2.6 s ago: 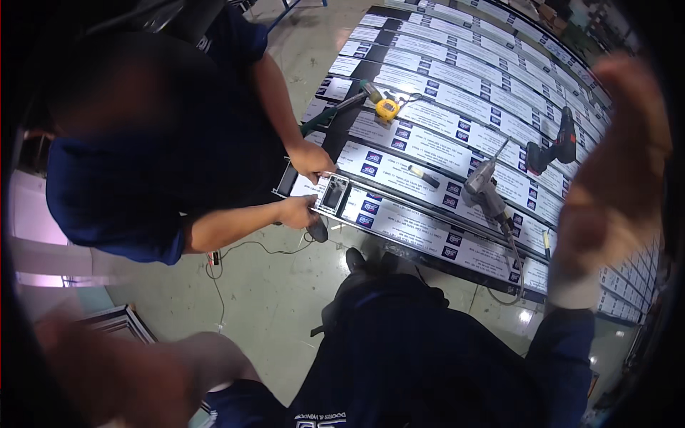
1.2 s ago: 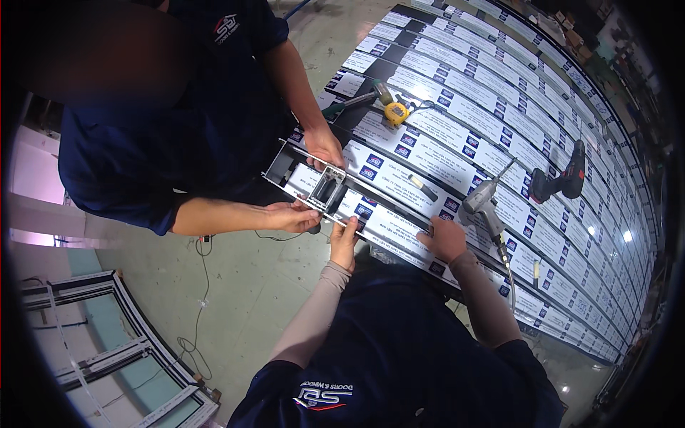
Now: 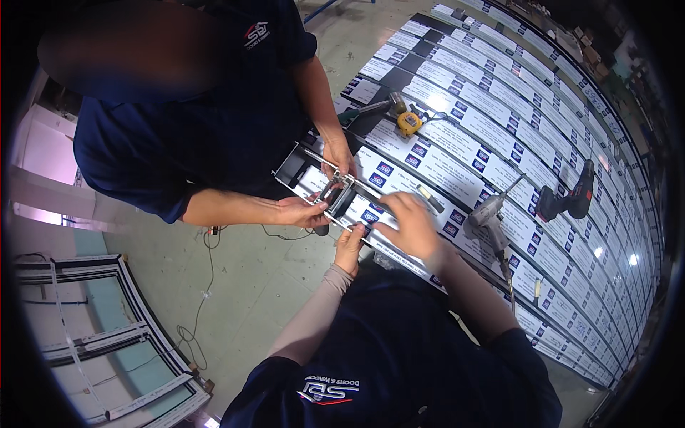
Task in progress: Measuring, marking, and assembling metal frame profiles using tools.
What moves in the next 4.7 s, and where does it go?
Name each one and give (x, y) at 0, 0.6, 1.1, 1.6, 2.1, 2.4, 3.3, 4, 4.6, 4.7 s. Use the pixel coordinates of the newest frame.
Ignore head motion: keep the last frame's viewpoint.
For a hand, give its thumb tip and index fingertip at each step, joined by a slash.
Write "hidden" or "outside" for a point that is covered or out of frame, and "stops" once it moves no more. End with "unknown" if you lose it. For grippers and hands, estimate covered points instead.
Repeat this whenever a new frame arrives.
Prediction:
small silver aluminium connector block: (338, 196) (336, 194) (336, 193) (330, 192) (437, 158) (454, 176) stops
long aluminium profile with white film: (428, 263) (436, 270) (442, 272) (440, 275) (444, 267) (440, 271) (419, 256) (414, 252) (382, 241) (385, 243)
left hand: (360, 225)/(364, 225) (367, 225)/(371, 225) (368, 226)/(369, 227) (370, 227)/(368, 232) (361, 230)/(363, 228) (363, 232)/(365, 234) (352, 226)/(354, 229) (330, 213)/(331, 221) (327, 211)/(334, 216) (327, 213)/(334, 216)
right hand: (381, 225)/(385, 200) (346, 189)/(332, 180) (347, 193)/(332, 182) (342, 195)/(328, 184) (431, 169)/(437, 149) (449, 184)/(459, 163) (414, 240)/(423, 235) (348, 194)/(360, 189) (357, 185)/(364, 190) (356, 185)/(363, 190)

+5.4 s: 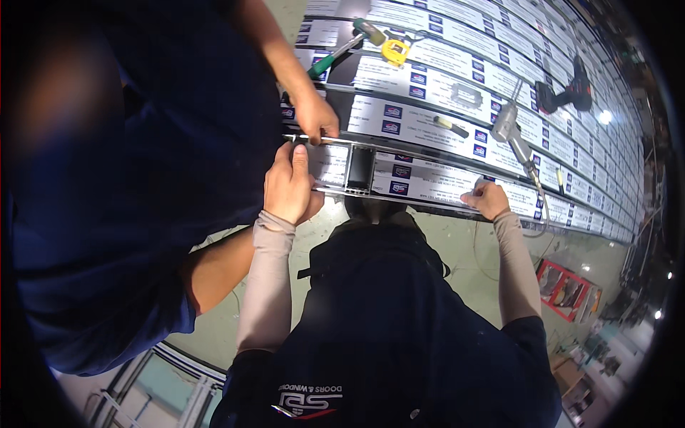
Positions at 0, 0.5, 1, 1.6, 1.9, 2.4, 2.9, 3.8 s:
left hand: (296, 146)/(288, 140) (293, 136)/(292, 150) (287, 128)/(297, 143) (289, 124)/(293, 149) (294, 121)/(293, 150) (292, 125)/(301, 145) (300, 124)/(289, 150) (314, 131)/(304, 142)

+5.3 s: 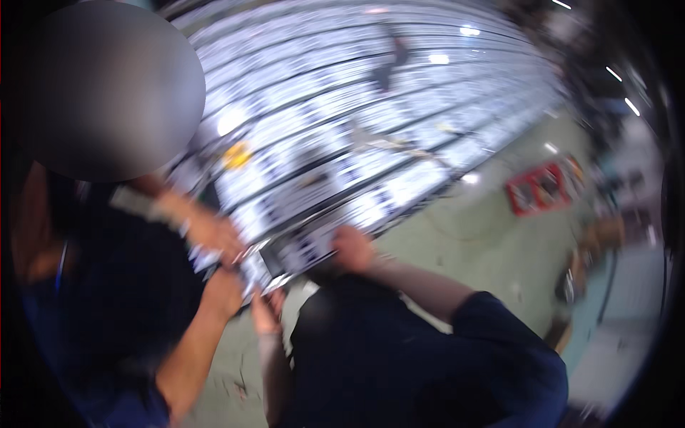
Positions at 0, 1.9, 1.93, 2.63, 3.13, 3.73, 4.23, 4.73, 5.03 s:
left hand: (255, 288)/(267, 286) (263, 284)/(269, 282) (264, 284)/(268, 282) (267, 282)/(271, 280) (270, 279)/(274, 277) (270, 270)/(269, 267) (266, 272)/(266, 270) (269, 274)/(275, 276) (267, 275)/(271, 274)
right hand: (337, 256)/(337, 250) (334, 251)/(332, 247) (333, 251)/(331, 246) (336, 252)/(334, 244) (336, 253)/(338, 242) (335, 250)/(339, 232) (334, 249)/(337, 233) (336, 251)/(336, 242) (336, 248)/(335, 243)

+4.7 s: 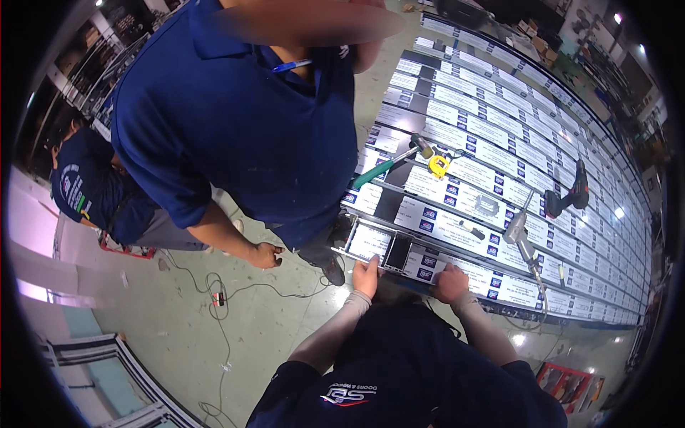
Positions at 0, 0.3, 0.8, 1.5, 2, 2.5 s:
long aluminium profile with white film: (471, 278) (469, 279) (492, 278) (599, 274) stops
silver pneumatic screwdriver with hose: (517, 231) (517, 231) (517, 231) (517, 231) (516, 230) (546, 263)
left hand: (376, 256)/(376, 262) (372, 255)/(373, 258) (379, 272)/(382, 282) (622, 282)/(614, 264) (556, 289)/(554, 284) (490, 306)/(488, 297)
right hand: (432, 288)/(437, 283) (433, 287)/(434, 283) (451, 286)/(458, 284) (515, 322)/(503, 321) (506, 257)/(515, 235) (537, 286)/(552, 260)

